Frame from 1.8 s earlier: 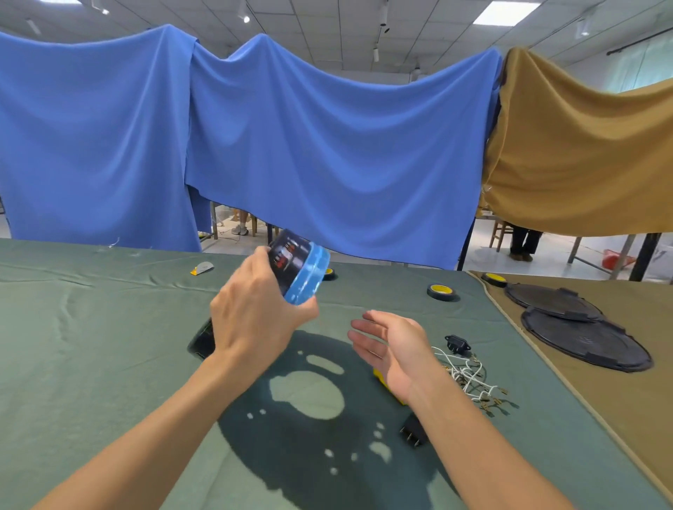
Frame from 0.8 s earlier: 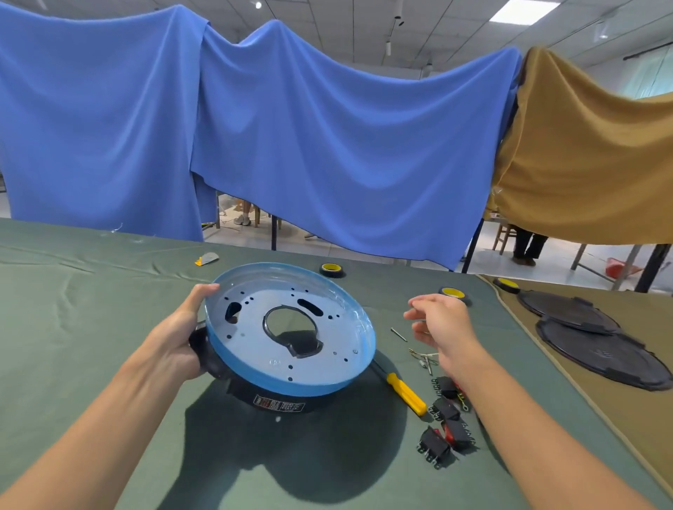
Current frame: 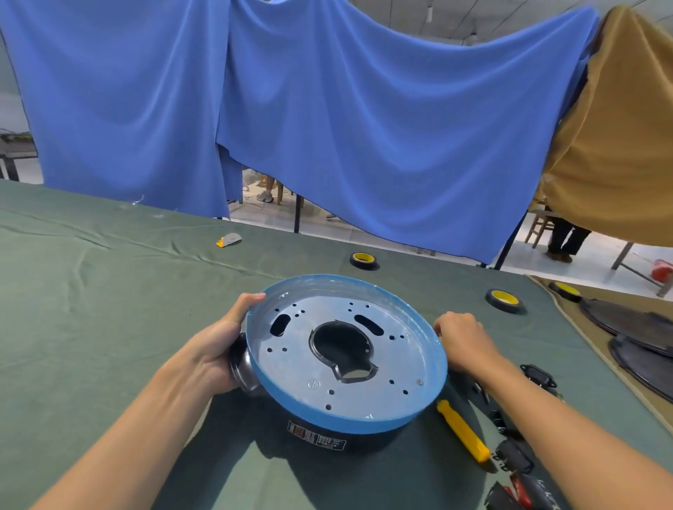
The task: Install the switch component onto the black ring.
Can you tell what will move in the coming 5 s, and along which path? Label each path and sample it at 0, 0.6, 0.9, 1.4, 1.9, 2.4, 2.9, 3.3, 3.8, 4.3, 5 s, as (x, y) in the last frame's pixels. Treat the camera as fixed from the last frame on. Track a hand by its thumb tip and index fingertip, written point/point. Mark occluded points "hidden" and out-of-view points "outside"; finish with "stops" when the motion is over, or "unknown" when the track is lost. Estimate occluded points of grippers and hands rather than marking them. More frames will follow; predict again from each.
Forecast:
round blue plate and black ring housing: (343, 358) (393, 386) (389, 396) (389, 395) (387, 395) (389, 394) (389, 394) (354, 354) (343, 320) (350, 324) (385, 356)
yellow-handled screwdriver: (457, 425) (457, 425) (457, 425) (457, 425) (457, 425) (457, 425) (457, 425) (457, 425) (457, 425) (502, 431) (380, 272)
small silver screw: hidden (386, 297) (318, 309) (320, 320) hidden hidden hidden hidden hidden hidden hidden
left hand: (275, 301)/(281, 329) (319, 326)/(326, 365) (311, 326)/(325, 367) (314, 323)/(326, 365) (313, 320)/(327, 365) (314, 321)/(330, 363) (313, 320)/(327, 361) (281, 314)/(292, 345) (293, 311)/(294, 326) (303, 317)/(301, 331) (308, 308)/(321, 334)
right hand: (446, 339)/(441, 344) (391, 292)/(387, 290) (325, 295)/(315, 293) (322, 303)/(317, 302) (308, 318)/(311, 322) (312, 322)/(310, 322) (309, 320)/(312, 324) (409, 280)/(408, 292) (447, 420)/(491, 416) (478, 382)/(502, 386) (375, 266)/(398, 249)

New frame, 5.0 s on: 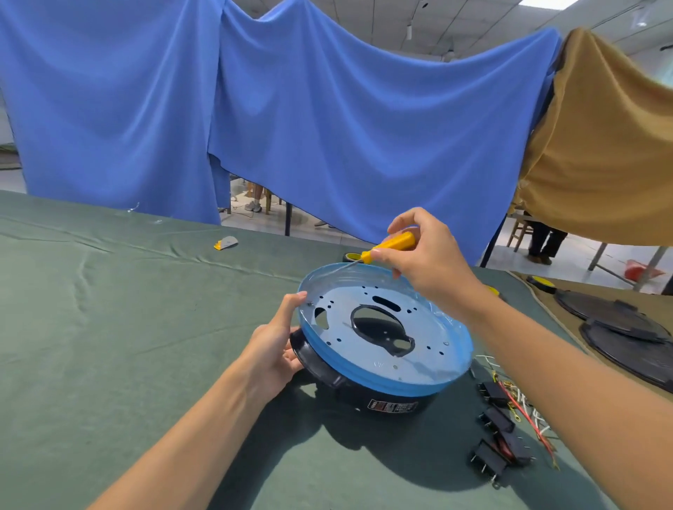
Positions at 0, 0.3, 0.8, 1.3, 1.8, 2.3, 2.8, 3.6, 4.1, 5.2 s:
round blue plate and black ring housing: (381, 336) (386, 343) (381, 347) (381, 347) (383, 345) (385, 346) (387, 344) (387, 343) (387, 344) (413, 375)
yellow-handled screwdriver: (376, 252) (356, 250) (326, 255) (329, 255) (327, 257) (327, 262) (321, 256) (322, 257) (323, 260) (343, 295)
small silver screw: hidden hidden (310, 310) (312, 311) (312, 311) (311, 313) (312, 313) (312, 312) (313, 312) (322, 361)
left hand: (310, 294)/(321, 320) (314, 300)/(324, 328) (317, 304)/(325, 337) (316, 305)/(324, 337) (316, 306)/(324, 338) (316, 307)/(322, 339) (315, 306)/(323, 338) (316, 306)/(323, 336) (315, 304)/(323, 334) (331, 345)/(304, 390)
right hand: (370, 253)/(390, 238) (348, 240)/(357, 220) (323, 243)/(324, 223) (327, 245)/(329, 224) (324, 245)/(320, 235) (332, 237)/(340, 234) (317, 263)/(317, 257) (294, 244)/(331, 249) (305, 248)/(324, 247) (310, 278)/(327, 276)

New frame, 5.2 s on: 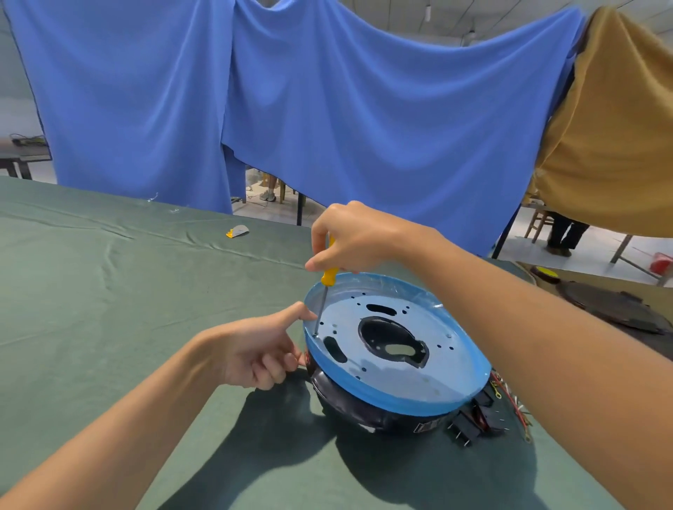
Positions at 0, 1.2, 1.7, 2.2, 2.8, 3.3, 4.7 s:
yellow-handled screwdriver: (329, 277) (330, 300) (323, 298) (327, 296) (327, 298) (321, 297) (328, 302)
small silver screw: (314, 336) (317, 354) stops
left hand: (323, 323)/(300, 362) (303, 312)/(303, 316) (333, 317)/(331, 314) (328, 328)/(328, 320) (327, 331)/(331, 326) (323, 325)/(327, 322) (332, 324)/(333, 322)
right hand: (305, 262)/(322, 261) (312, 266)/(337, 272) (296, 276)/(317, 273) (327, 264)/(345, 281) (319, 266)/(342, 267) (296, 272)/(306, 270) (307, 268)/(326, 275)

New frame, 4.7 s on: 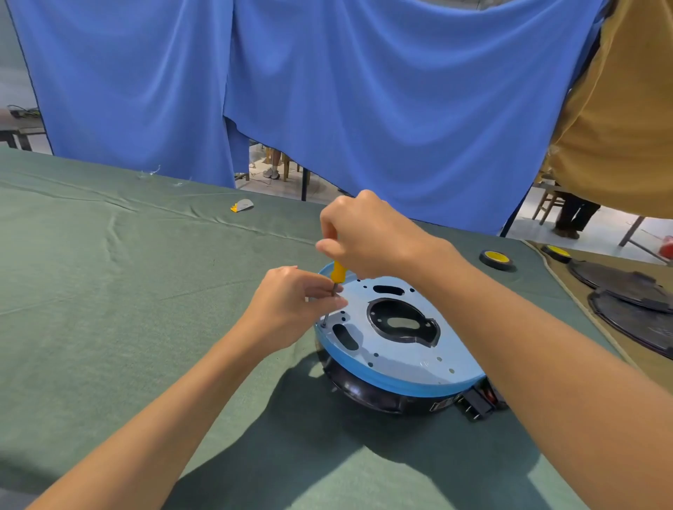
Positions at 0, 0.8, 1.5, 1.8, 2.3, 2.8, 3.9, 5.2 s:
right hand: (316, 239)/(336, 245) (305, 242)/(339, 238) (304, 247)/(329, 244) (323, 246)/(321, 245) (321, 254)/(324, 253) (316, 243)/(333, 245) (308, 237)/(345, 237) (311, 240)/(340, 236)

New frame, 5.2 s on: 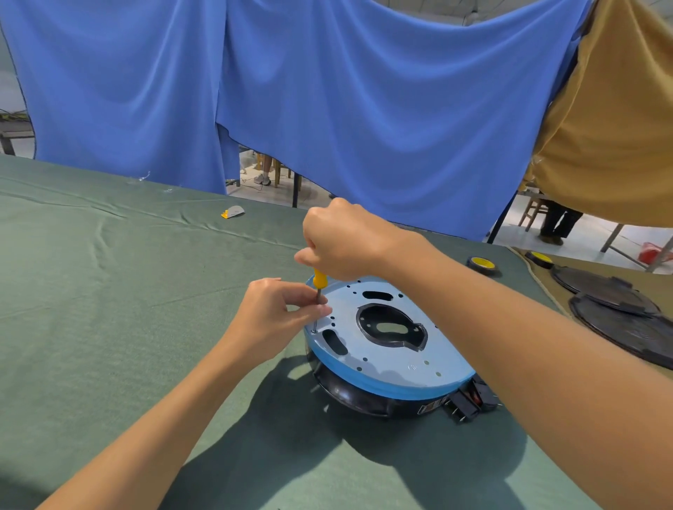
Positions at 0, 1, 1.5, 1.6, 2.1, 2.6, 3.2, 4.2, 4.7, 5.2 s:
yellow-handled screwdriver: (320, 280) (325, 282) (320, 281) (320, 282) (320, 279) (324, 283) (321, 284) (318, 282) (322, 296) (323, 281)
left hand: (324, 305)/(324, 304) (326, 315)/(332, 304) (320, 308)/(326, 316) (323, 309)/(328, 314) (323, 311)/(327, 311) (323, 306)/(331, 313) stops
right hand: (301, 247)/(330, 243) (321, 238)/(331, 241) (310, 247)/(324, 248) (315, 247)/(327, 254) (317, 274)/(317, 276) (322, 263)/(334, 273) (318, 275)/(319, 272) (314, 284)/(315, 288) (321, 282)/(336, 278) (320, 266)/(335, 274)

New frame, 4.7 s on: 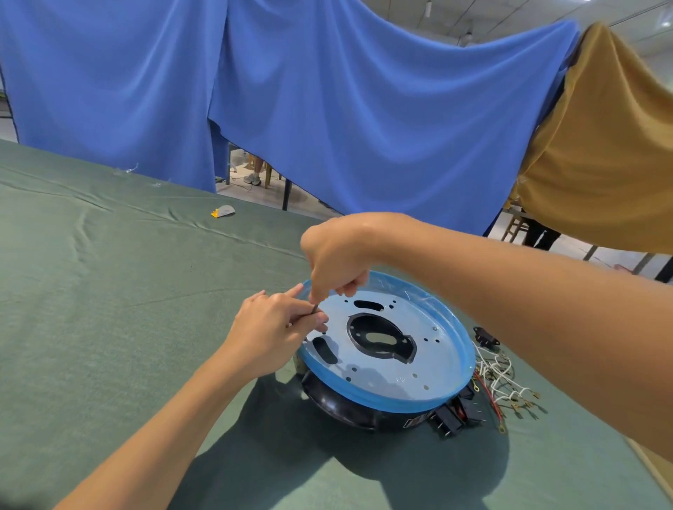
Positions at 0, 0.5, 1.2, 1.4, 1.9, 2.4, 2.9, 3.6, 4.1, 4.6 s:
yellow-handled screwdriver: (316, 305) (317, 290) (318, 302) (313, 290) (309, 286) (317, 287) (319, 289) (317, 286) (320, 290) (320, 294)
left hand: (320, 311)/(326, 325) (318, 306)/(323, 324) (321, 310)/(325, 325) (319, 309)/(322, 325) (318, 307)/(323, 325) (318, 307)/(323, 321) (320, 308)/(328, 322) (319, 311)/(317, 304) (315, 305)/(324, 312) (320, 309)/(320, 302)
right hand: (315, 290)/(330, 287) (314, 274)/(330, 283) (319, 287)/(330, 290) (318, 276)/(320, 291) (310, 287)/(307, 291) (315, 275)/(321, 289) (315, 291)/(317, 289) (304, 263)/(319, 275) (308, 284)/(330, 287) (309, 286)/(318, 279)

